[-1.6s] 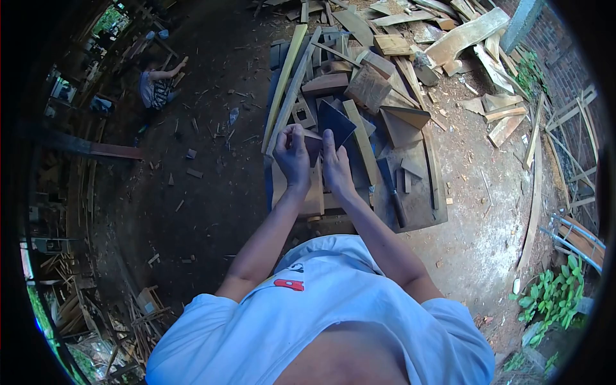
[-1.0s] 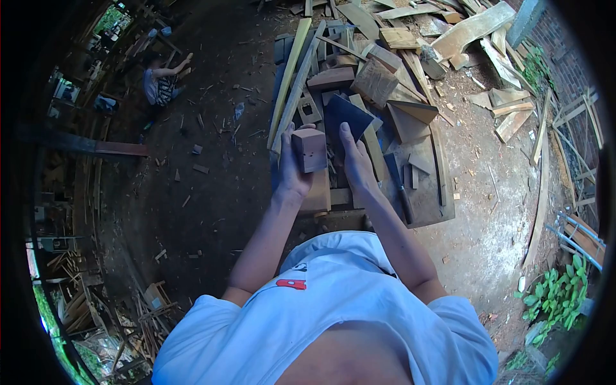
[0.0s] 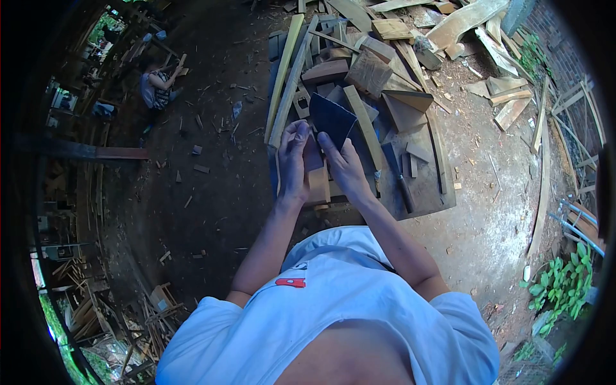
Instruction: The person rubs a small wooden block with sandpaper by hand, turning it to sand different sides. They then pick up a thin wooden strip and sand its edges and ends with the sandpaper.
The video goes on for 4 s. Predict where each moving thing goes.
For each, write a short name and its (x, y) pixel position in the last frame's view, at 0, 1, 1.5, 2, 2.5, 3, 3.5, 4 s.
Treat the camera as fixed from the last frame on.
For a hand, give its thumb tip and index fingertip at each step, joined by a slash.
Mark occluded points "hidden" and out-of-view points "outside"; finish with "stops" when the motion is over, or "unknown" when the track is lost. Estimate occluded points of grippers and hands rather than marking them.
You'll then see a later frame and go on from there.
small reddish wooden block: (310, 152) (288, 139) (299, 151) (294, 156) (290, 163) (296, 162) (285, 161) (296, 160)
dark sandpaper sheet: (332, 120) (292, 149) (303, 130) (295, 140) (286, 155) (293, 135) (288, 155) (292, 133)
left hand: (289, 125)/(305, 122) (278, 125)/(295, 126) (288, 130)/(304, 134) (282, 136)/(296, 143) (276, 145)/(290, 150) (279, 149)/(297, 152) (272, 148)/(288, 147) (278, 146)/(295, 149)
right hand: (324, 135)/(318, 138) (298, 164)/(291, 136) (304, 143)/(300, 123) (300, 149)/(293, 140) (291, 169)/(284, 153) (293, 150)/(291, 144) (293, 165)/(286, 157) (292, 153)/(288, 142)

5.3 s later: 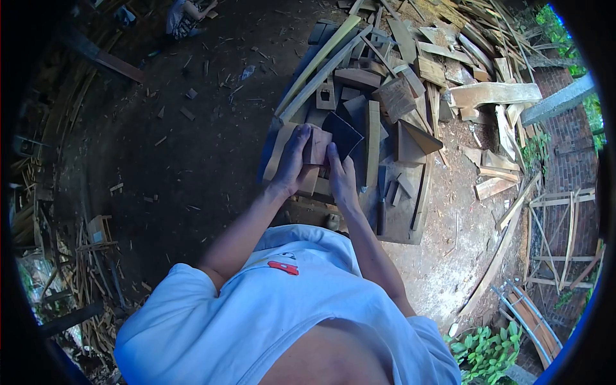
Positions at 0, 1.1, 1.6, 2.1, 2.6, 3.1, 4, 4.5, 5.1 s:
small reddish wooden block: (317, 145) (318, 146) (311, 149) (302, 145) (306, 141) (312, 149) (315, 139) (313, 144) (302, 137)
dark sandpaper sheet: (342, 136) (345, 140) (320, 136) (312, 138) (316, 131) (324, 125) (344, 128) (321, 140) (305, 142)
left hand: (309, 129)/(316, 128) (317, 129)/(323, 131) (302, 127)/(316, 133) (295, 123)/(307, 130) (302, 119)/(314, 129) (304, 124)/(320, 130) (301, 119)/(322, 119) (302, 121)/(320, 126) (294, 121)/(309, 125)
right hand: (331, 146)/(324, 158) (335, 147)/(325, 152) (317, 155)/(315, 129) (313, 151)/(310, 133) (314, 142)/(314, 122) (319, 142)/(316, 123) (333, 143)/(330, 133) (322, 156)/(322, 130) (307, 154)/(305, 133)

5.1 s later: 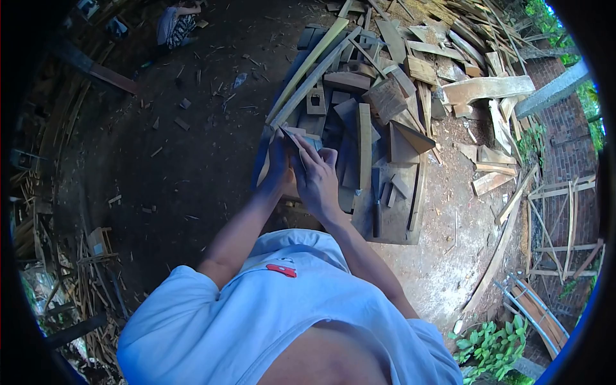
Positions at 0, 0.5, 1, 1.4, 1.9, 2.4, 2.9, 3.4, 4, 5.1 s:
dark sandpaper sheet: (294, 149) (305, 122) (300, 132) (311, 118) (310, 125) (300, 139) (308, 121) (284, 140) (301, 127) (343, 130)
left hand: (283, 129)/(298, 132) (287, 131)/(302, 133) (287, 131)/(302, 132) (291, 134)/(302, 136) (288, 131)/(303, 131) (286, 130)/(300, 127) (288, 128)/(301, 132) (281, 128)/(294, 128) (282, 129)/(297, 126) (283, 127)/(311, 130)
right hand: (295, 161)/(293, 141) (302, 139)/(301, 124) (298, 144)/(297, 126) (305, 134)/(301, 127) (303, 142)/(301, 133) (299, 152)/(297, 137) (303, 140)/(303, 120) (288, 151)/(285, 139) (297, 144)/(291, 138) (339, 135)/(328, 144)

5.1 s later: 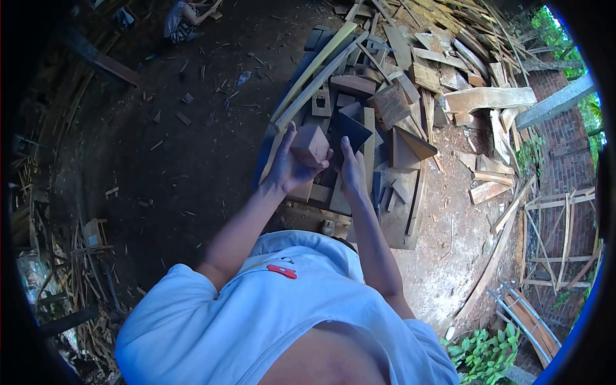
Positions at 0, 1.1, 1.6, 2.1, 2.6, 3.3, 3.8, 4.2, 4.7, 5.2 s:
small reddish wooden block: (310, 145) (313, 154) (330, 152) (308, 150) (304, 144) (304, 147) (294, 159) (300, 157) (293, 148) (300, 154)
dark sandpaper sheet: (349, 133) (341, 146) (356, 140) (338, 134) (313, 134) (308, 124) (295, 147) (310, 133) (293, 154) (308, 132)
left hand: (292, 127)/(319, 131) (312, 140)/(312, 135) (332, 152)/(319, 123) (296, 130)/(317, 138) (298, 128)/(307, 129) (296, 129)/(311, 130) (284, 136)/(299, 133) (291, 133)/(307, 136) (280, 129)/(297, 130) (294, 136)/(305, 137)
right hand: (346, 137)/(334, 146) (330, 155)/(324, 158) (350, 147)/(332, 142) (334, 152)/(339, 131) (313, 151)/(314, 126) (307, 139)/(308, 120) (299, 164)/(297, 141) (308, 155)/(306, 130) (296, 170)/(294, 148) (308, 151)/(308, 128)

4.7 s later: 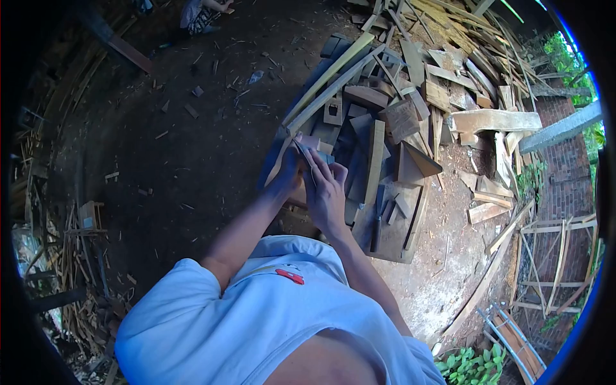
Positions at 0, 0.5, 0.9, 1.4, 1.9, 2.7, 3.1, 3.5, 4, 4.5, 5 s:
small reddish wooden block: (305, 154) (311, 160) (307, 161) (316, 161) (310, 162) (317, 161) (318, 159) (319, 159) (323, 165) (325, 167) (310, 171)
dark sandpaper sheet: (306, 160) (319, 141) (314, 148) (325, 134) (316, 144) (337, 137) (357, 154) (361, 164) (367, 154) (377, 156) (374, 153)
left hand: (295, 134)/(311, 136) (307, 142)/(318, 144) (306, 140)/(316, 141) (312, 144)/(324, 146) (308, 144)/(320, 146) (308, 141)/(322, 148) (314, 146)/(328, 151) (314, 150)/(330, 153) (329, 175)/(329, 145) (335, 188)/(333, 155) (299, 144)/(319, 150)
right hand: (308, 176)/(308, 154) (321, 158)/(323, 135) (314, 166)/(315, 144) (323, 156)/(320, 135) (318, 165)/(318, 143) (332, 146)/(331, 147) (353, 159)/(346, 169) (353, 168)/(346, 175) (347, 162)/(334, 169) (338, 160)/(330, 167) (334, 165)/(336, 157)

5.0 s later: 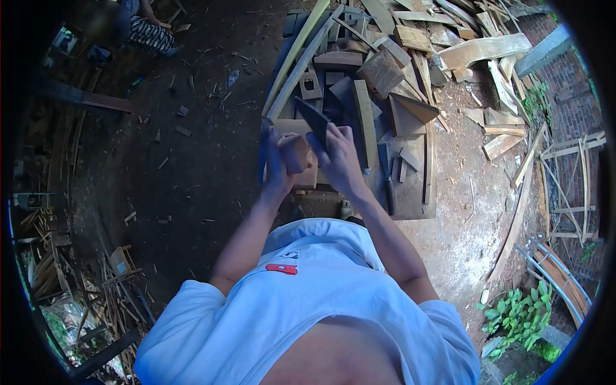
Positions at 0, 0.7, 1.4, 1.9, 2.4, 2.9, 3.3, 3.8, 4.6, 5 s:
small reddish wooden block: (295, 154) (290, 152) (292, 148) (307, 147) (309, 156) (304, 150) (336, 142) (378, 151) (448, 169) (448, 169)
dark sandpaper sheet: (314, 120) (295, 127) (334, 127) (323, 125) (351, 137) (342, 162) stops
thin tapered wooden strip: (410, 158) (410, 158) (410, 158) (410, 158) (410, 158) (410, 158) (410, 158) (410, 158) (411, 158) (392, 154)
left hand: (274, 131)/(298, 130) (269, 130)/(288, 131) (268, 131)/(300, 131) (291, 128)/(305, 133) (297, 144)/(314, 148) (290, 142)/(307, 147) (332, 154)/(324, 134) (362, 147)/(362, 144) (358, 165)/(361, 160) (382, 156)/(379, 146)
right hand: (311, 141)/(312, 132) (290, 149)/(287, 139) (331, 130)/(325, 143) (314, 131)/(311, 137) (355, 150)/(359, 130) (335, 169)/(347, 146) (342, 138)/(323, 140) (384, 154)/(363, 146) (412, 159)/(415, 152) (403, 147)/(392, 156)

